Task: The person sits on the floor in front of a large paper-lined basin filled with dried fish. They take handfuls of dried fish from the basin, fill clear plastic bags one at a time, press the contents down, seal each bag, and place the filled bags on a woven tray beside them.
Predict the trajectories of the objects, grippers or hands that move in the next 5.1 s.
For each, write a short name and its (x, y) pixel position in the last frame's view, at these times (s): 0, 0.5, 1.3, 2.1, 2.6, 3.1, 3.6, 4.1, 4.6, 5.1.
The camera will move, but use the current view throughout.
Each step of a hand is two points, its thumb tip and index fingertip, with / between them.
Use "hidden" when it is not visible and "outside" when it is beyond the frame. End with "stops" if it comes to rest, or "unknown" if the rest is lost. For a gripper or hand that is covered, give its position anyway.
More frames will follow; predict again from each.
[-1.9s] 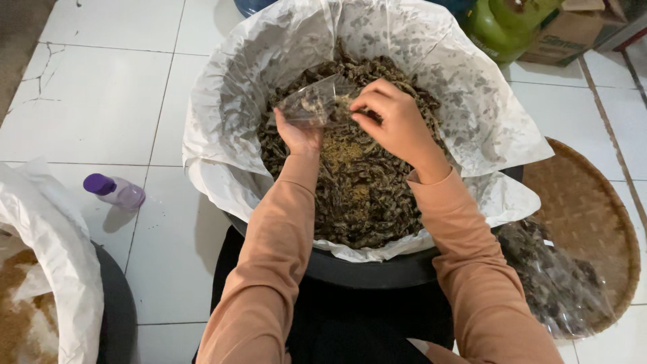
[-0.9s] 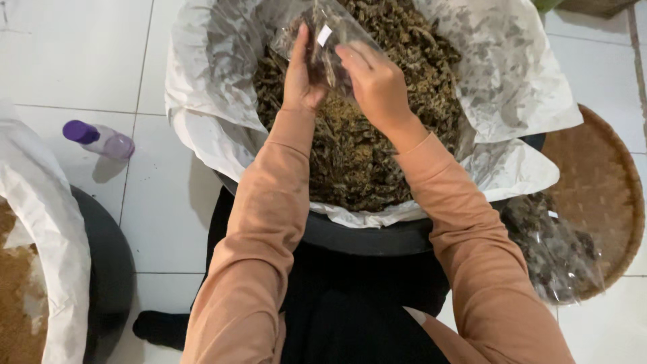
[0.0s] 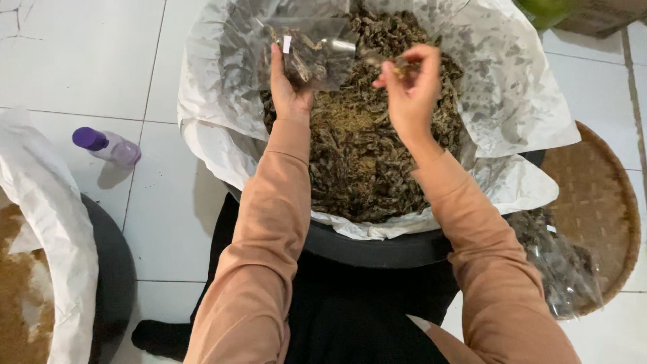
clear plastic bag of dried fish: (306, 55) (326, 65) (347, 59) (608, 192) (564, 277) (564, 285) stops
left hand: (273, 44)/(287, 37) (296, 55)/(311, 50) (337, 59)/(350, 58) (128, 175)/(87, 176) (215, 181)/(200, 157) (226, 239)/(225, 214) (217, 213)/(209, 189) (172, 233)/(164, 220) (317, 219)/(336, 201) (447, 325)/(490, 319)
right hand: (380, 62)/(392, 57) (393, 89)/(391, 87) (380, 82)/(370, 63) (556, 211)/(608, 192) (523, 217)/(544, 214) (562, 216)/(581, 209) (590, 207)/(612, 205) (512, 297)/(535, 300) outside outside

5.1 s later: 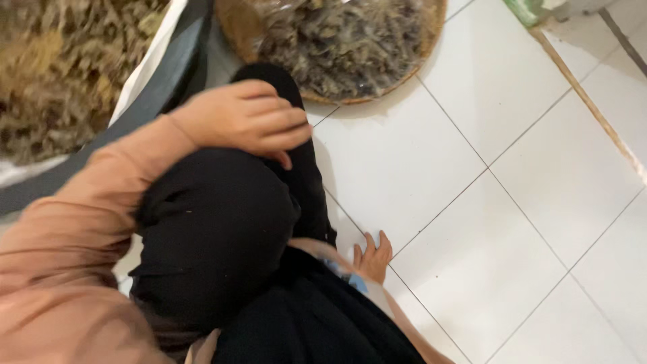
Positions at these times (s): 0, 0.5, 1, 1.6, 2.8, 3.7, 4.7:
left hand: (296, 160)/(312, 123) (384, 183)/(417, 156) (418, 115)/(423, 97) (385, 91)/(379, 87) (414, 17)/outside outside/(287, 1) (334, 1)/(331, 3)
right hand: (357, 244)/(368, 230) (342, 256)/(353, 241) (340, 256)/(350, 245) (437, 202)/(443, 201) outside outside outside

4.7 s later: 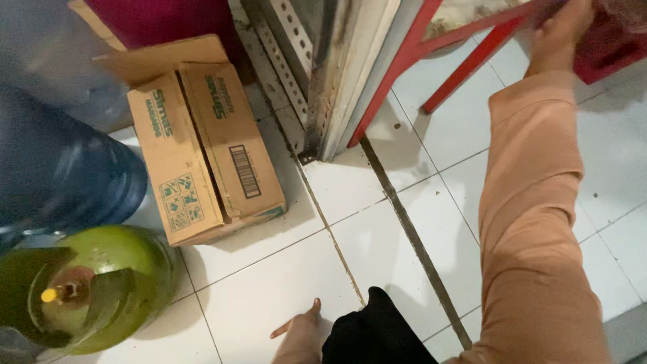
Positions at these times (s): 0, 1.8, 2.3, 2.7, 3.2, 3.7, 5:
stack of empty clear plastic bags: hidden outside (483, 240) outside hidden hidden outside
left hand: (310, 334)/(316, 311) (331, 339)/(304, 328) (326, 285)/(285, 299) outside outside outside outside
right hand: outside outside (513, 258)/(538, 254) (397, 323)/(405, 308) outside outside outside

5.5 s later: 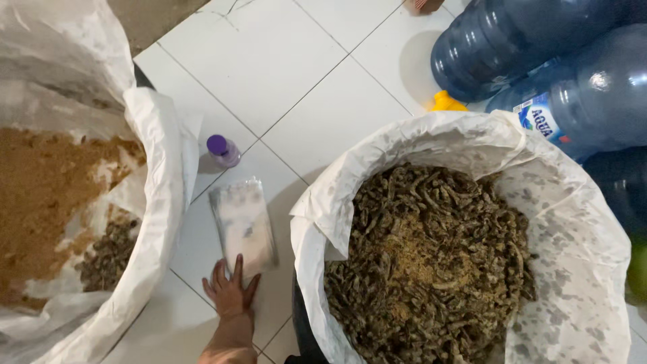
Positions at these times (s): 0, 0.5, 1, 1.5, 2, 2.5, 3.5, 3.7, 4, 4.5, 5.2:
clear plastic bag with white label: hidden hidden hidden hidden (207, 198) (400, 230) (524, 313) (513, 308) (411, 264) (470, 281) (386, 181)
left hand: (259, 276)/(240, 254) (257, 266)/(240, 251) (217, 255)/(215, 248) (214, 249)/(225, 233) (231, 213)/(211, 219) (427, 283)/(436, 255) (234, 352)/(225, 328) (223, 317)/(219, 290) (404, 302)/(402, 210) (475, 291)/(485, 206) (333, 160)/(370, 157)
right hand: (415, 344)/(419, 334) (426, 342)/(431, 333) outside (376, 356)/(381, 343) (352, 352)/(352, 349) (452, 297)/(449, 275) (510, 348)/(546, 331) (478, 339)/(521, 316) (375, 320)/(412, 302) (442, 278)/(485, 268) (365, 165)/(367, 155)

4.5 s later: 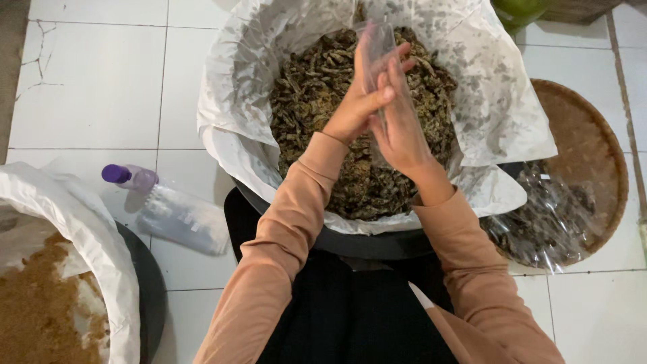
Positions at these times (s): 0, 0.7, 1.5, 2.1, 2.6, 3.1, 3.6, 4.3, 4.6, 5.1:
clear plastic bag with white label: (386, 91) (298, 82) (295, 77) (328, 85) (320, 85) (322, 79) (330, 82) (321, 81) (327, 83) (331, 78)
handful of dried fish: hidden hidden hidden (399, 29) (355, 71) (388, 39) (401, 14) (338, 59) (351, 58) (351, 66)
left hand: (387, 91)/(366, 30) (242, 93)/(276, 74) (242, 91)/(276, 77) (278, 91)/(309, 96) (278, 88)/(310, 78) (281, 94)/(315, 89) (285, 93)/(316, 87) (283, 93)/(317, 79) (284, 91)/(319, 78) (287, 84)/(319, 76)
right hand: (370, 108)/(380, 66) (279, 85)/(276, 77) (296, 157)/(286, 138) (380, 46)/(394, 13) (340, 92)/(347, 64) (385, 36)/(395, 32) (393, 9)/(402, 7) (333, 80)/(338, 64) (349, 74)/(354, 59) (354, 55)/(364, 52)

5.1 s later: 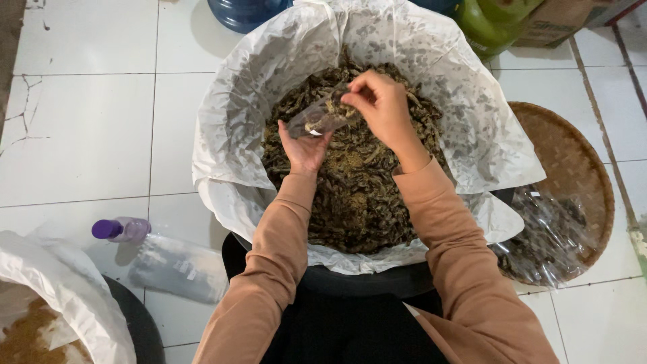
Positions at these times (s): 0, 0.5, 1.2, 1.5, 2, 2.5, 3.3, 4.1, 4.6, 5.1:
clear plastic bag with white label: (321, 114) (316, 123) (296, 115) (299, 113) (311, 116) (313, 117) (319, 116) (310, 112) (304, 115) (336, 117)
left hand: (278, 121)/(308, 110) (277, 119)/(311, 120) (266, 108)/(273, 102) (269, 111)/(281, 101) (289, 114)/(304, 108) (287, 121)/(303, 118) (286, 115)/(307, 102) (286, 112)/(295, 106) (271, 116)/(290, 106) (325, 119)/(343, 115)
right hand: (344, 94)/(353, 90) (339, 134)/(329, 130) (321, 212)/(306, 193) (335, 188)/(322, 177) (344, 136)/(350, 113) (370, 131)/(368, 119) (350, 131)/(342, 121) (364, 140)/(368, 127) (354, 144)/(351, 137) (367, 136)/(373, 136)

